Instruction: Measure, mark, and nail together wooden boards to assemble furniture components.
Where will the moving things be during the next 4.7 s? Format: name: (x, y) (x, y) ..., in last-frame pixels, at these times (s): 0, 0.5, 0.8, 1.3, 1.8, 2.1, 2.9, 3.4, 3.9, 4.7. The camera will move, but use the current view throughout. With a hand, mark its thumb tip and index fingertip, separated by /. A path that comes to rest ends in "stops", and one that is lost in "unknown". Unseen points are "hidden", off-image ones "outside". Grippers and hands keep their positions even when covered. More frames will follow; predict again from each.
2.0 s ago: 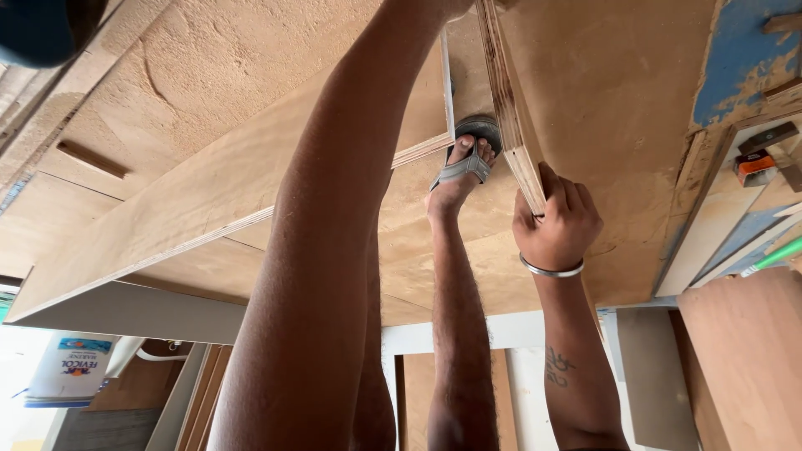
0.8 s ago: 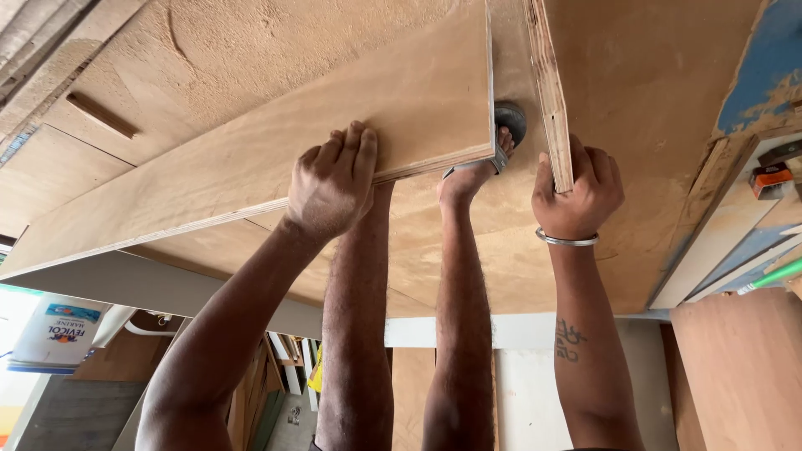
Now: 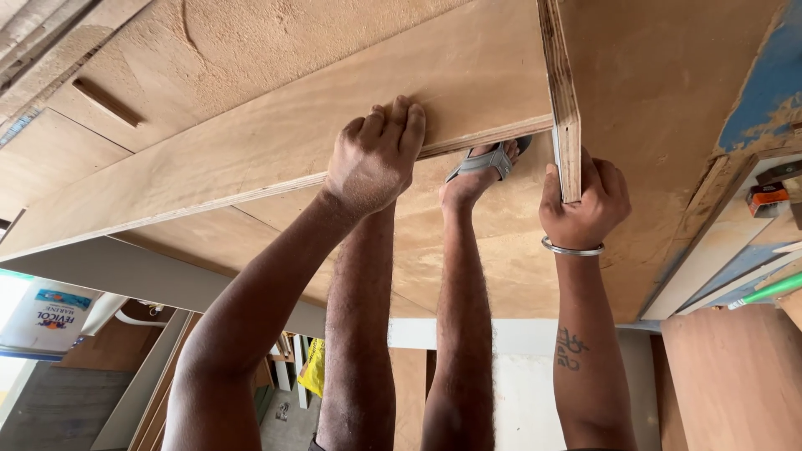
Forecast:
long pale plywood board: (282, 140) (284, 144) (292, 146) (289, 146) (294, 144) (294, 142) (243, 167) (237, 244) (217, 239) (153, 222)
long brown plywood board: (565, 119) (569, 120) (561, 124) (568, 118) (564, 123) (557, 120) (527, 76) (487, 268) (548, 213) (548, 213)
left hand: (409, 129)/(411, 103) (411, 130)/(412, 105) (407, 128)/(413, 108) (409, 132)/(414, 108) (414, 129)/(420, 104) (414, 125)/(422, 101) (433, 138)/(433, 84) (381, 226)/(397, 183) (414, 84)/outside (458, 126)/(465, 10)
right hand: (552, 164)/(576, 147) (554, 164)/(578, 147) (554, 163)/(578, 144) (555, 161)/(580, 143) (556, 162)/(580, 143) (553, 158)/(577, 138) (551, 154)/(586, 130) (512, 334)/(551, 327) (574, 306)/(588, 301) (472, 263)/(468, 254)

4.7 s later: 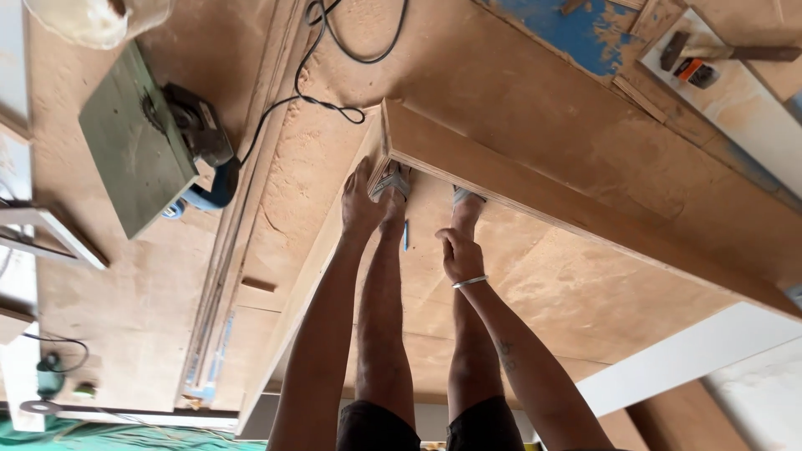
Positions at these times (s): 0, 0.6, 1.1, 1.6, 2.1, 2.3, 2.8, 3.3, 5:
long pale plywood board: (305, 282) (303, 252) (343, 228) (377, 209) hidden hidden hidden hidden (360, 179)
long brown plywood board: (564, 207) (529, 186) (519, 168) (496, 162) (512, 168) (506, 166) (517, 157) (509, 163) (492, 158)
small orange and black nail box: (695, 73) (695, 73) (640, 84) (592, 93) (542, 104) (537, 110) stops
left hand: (389, 189)/(361, 157) (395, 151)/(359, 131) (390, 134)/(371, 123) (382, 138)/(368, 126) (381, 137)/(365, 129) (383, 135)/(367, 128) (390, 133)/(368, 121) (382, 131)/(392, 125) (367, 127)/(373, 122)
right hand: (445, 240)/(438, 236) (444, 209)/(443, 202) (628, 125)/(648, 110) unknown

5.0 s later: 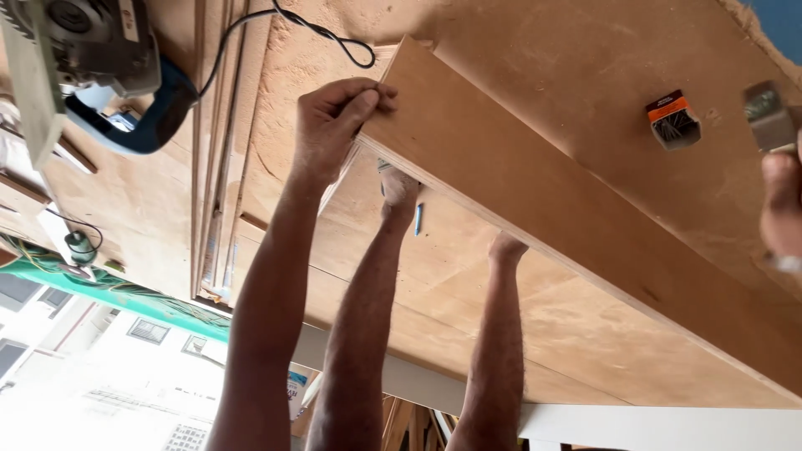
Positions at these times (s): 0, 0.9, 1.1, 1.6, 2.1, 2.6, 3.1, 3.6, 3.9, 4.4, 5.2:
long pale plywood board: (332, 190) (332, 190) (332, 190) (332, 190) (332, 190) (332, 190) (263, 231) (243, 236) (243, 240) (224, 234) (212, 240)
long brown plywood board: (564, 207) (600, 227) (595, 222) (610, 231) (527, 188) (601, 239) (575, 244) (538, 266) (549, 267) (555, 267) (478, 249)
wooden-handled hammer: hidden (521, 167) (483, 142) (496, 114) (534, 111) (463, 131) (482, 138) (481, 138) (484, 139) (484, 129) (416, 24)
left hand: (373, 94)/(385, 87) (382, 100)/(392, 95) (383, 104)/(394, 99) (383, 109)/(393, 102) (383, 111)/(393, 103) (380, 111)/(390, 105) (403, 180)/(373, 111) (419, 163)/(381, 116) (419, 159)/(381, 115) (417, 153)/(377, 111) (402, 152)/(369, 113)

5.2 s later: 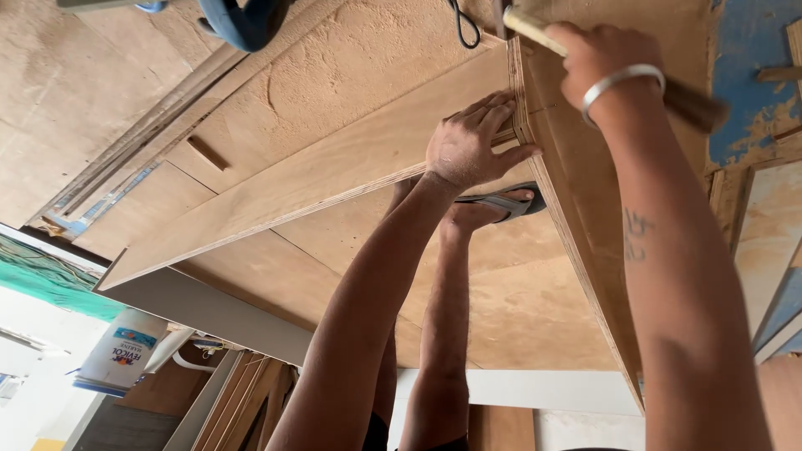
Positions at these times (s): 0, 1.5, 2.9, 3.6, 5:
long pale plywood board: (307, 182) (343, 171) (400, 184) hidden (428, 154)
long brown plywood board: (589, 244) (611, 264) (636, 251) (633, 240) (673, 228)
wooden-handled hammer: (570, 48) (574, 137) (565, 134) (573, 133) (640, 154)
left hand: (537, 152)/(508, 107) (539, 151)/(510, 108) (531, 142)/(519, 99) (539, 137)/(524, 98) (552, 139)/(539, 90)
right hand: (577, 66)/(557, 26) (531, 174)/(562, 149) (540, 178)/(564, 146) (543, 182)/(569, 144) (608, 193)/(647, 161)

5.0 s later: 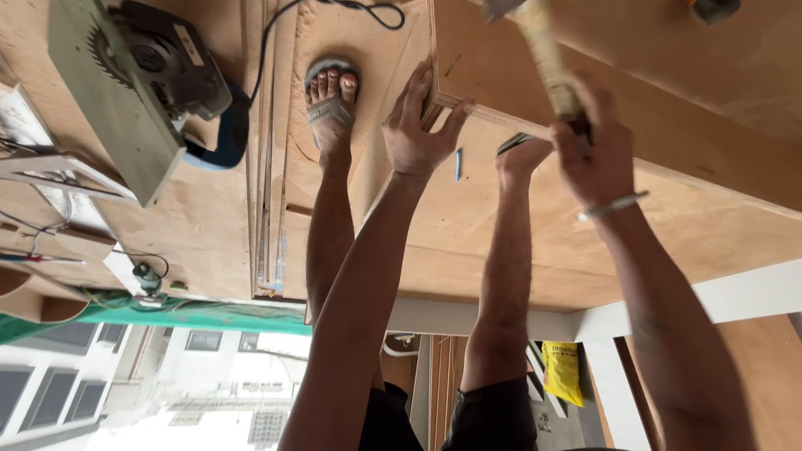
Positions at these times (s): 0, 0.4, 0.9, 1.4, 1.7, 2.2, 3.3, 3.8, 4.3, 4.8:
long pale plywood board: (380, 169) (379, 176) (380, 175) (378, 176) (376, 183) (377, 186) (372, 183) (372, 182) (369, 187) (346, 181)
long brown plywood board: (645, 125) (661, 141) (652, 139) (656, 137) (670, 146) (674, 146) (587, 118) (640, 143) (650, 165) (610, 171)
wooden-handled hammer: (554, 75) (573, 76) (528, 89) (544, 76) (544, 76) (577, 79) (640, 167) (534, 102) (553, 81) (519, 56)
left hand: (471, 103)/(433, 70) (470, 104)/(433, 68) (473, 102)/(435, 65) (471, 104)/(433, 68) (471, 105)/(434, 71) (469, 107)/(431, 73) (471, 109)/(432, 78) (475, 109)/(435, 78) (473, 109)/(429, 79) (437, 136)/(407, 102)
right hand: (542, 129)/(565, 78) (565, 134)/(581, 85) (583, 120)/(595, 95) (552, 130)/(568, 78) (554, 135)/(562, 85) (566, 128)/(581, 79) (635, 110)/(636, 117) (656, 110)/(629, 122) (550, 135)/(563, 85) (505, 120)/(517, 75)

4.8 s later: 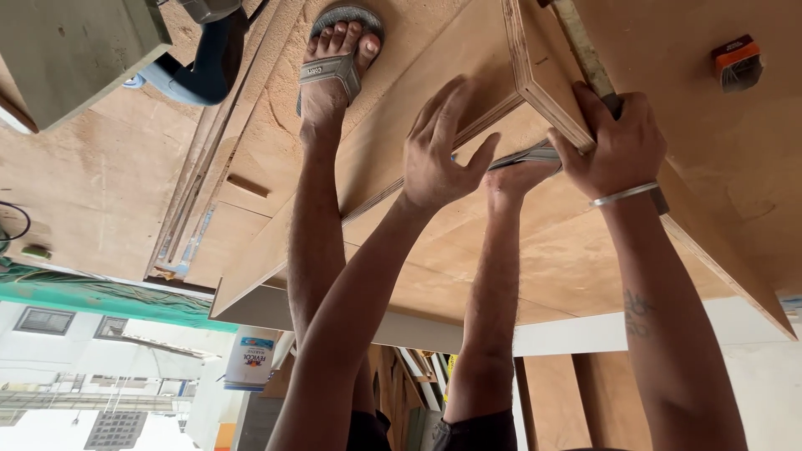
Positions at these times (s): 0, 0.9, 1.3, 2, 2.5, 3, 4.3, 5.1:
long pale plywood board: (376, 163) (386, 158) (385, 158) (381, 164) (379, 164) (376, 165) (349, 161) (348, 165)
long brown plywood board: (664, 207) (659, 146) (659, 146) (659, 146) (659, 146) (659, 146) (535, 85) (617, 190)
wooden-handled hammer: (591, 69) (776, 208) (757, 213) (784, 232) (696, 244) (637, 120) (564, 49) (556, 64)
left hand: (492, 134)/(476, 88) (457, 141)/(454, 91) (460, 142)/(455, 92) (452, 140)/(451, 94) (450, 140)/(451, 97) (451, 137)/(450, 97) (450, 128)/(442, 97) (503, 113)/(485, 25)
right hand: (554, 133)/(584, 88) (740, 205)/(729, 206) (680, 185)/(681, 154) (658, 189)/(661, 152) (683, 182)/(678, 140) (647, 185)/(662, 133) (545, 118)/(546, 91) (540, 123)/(545, 95)

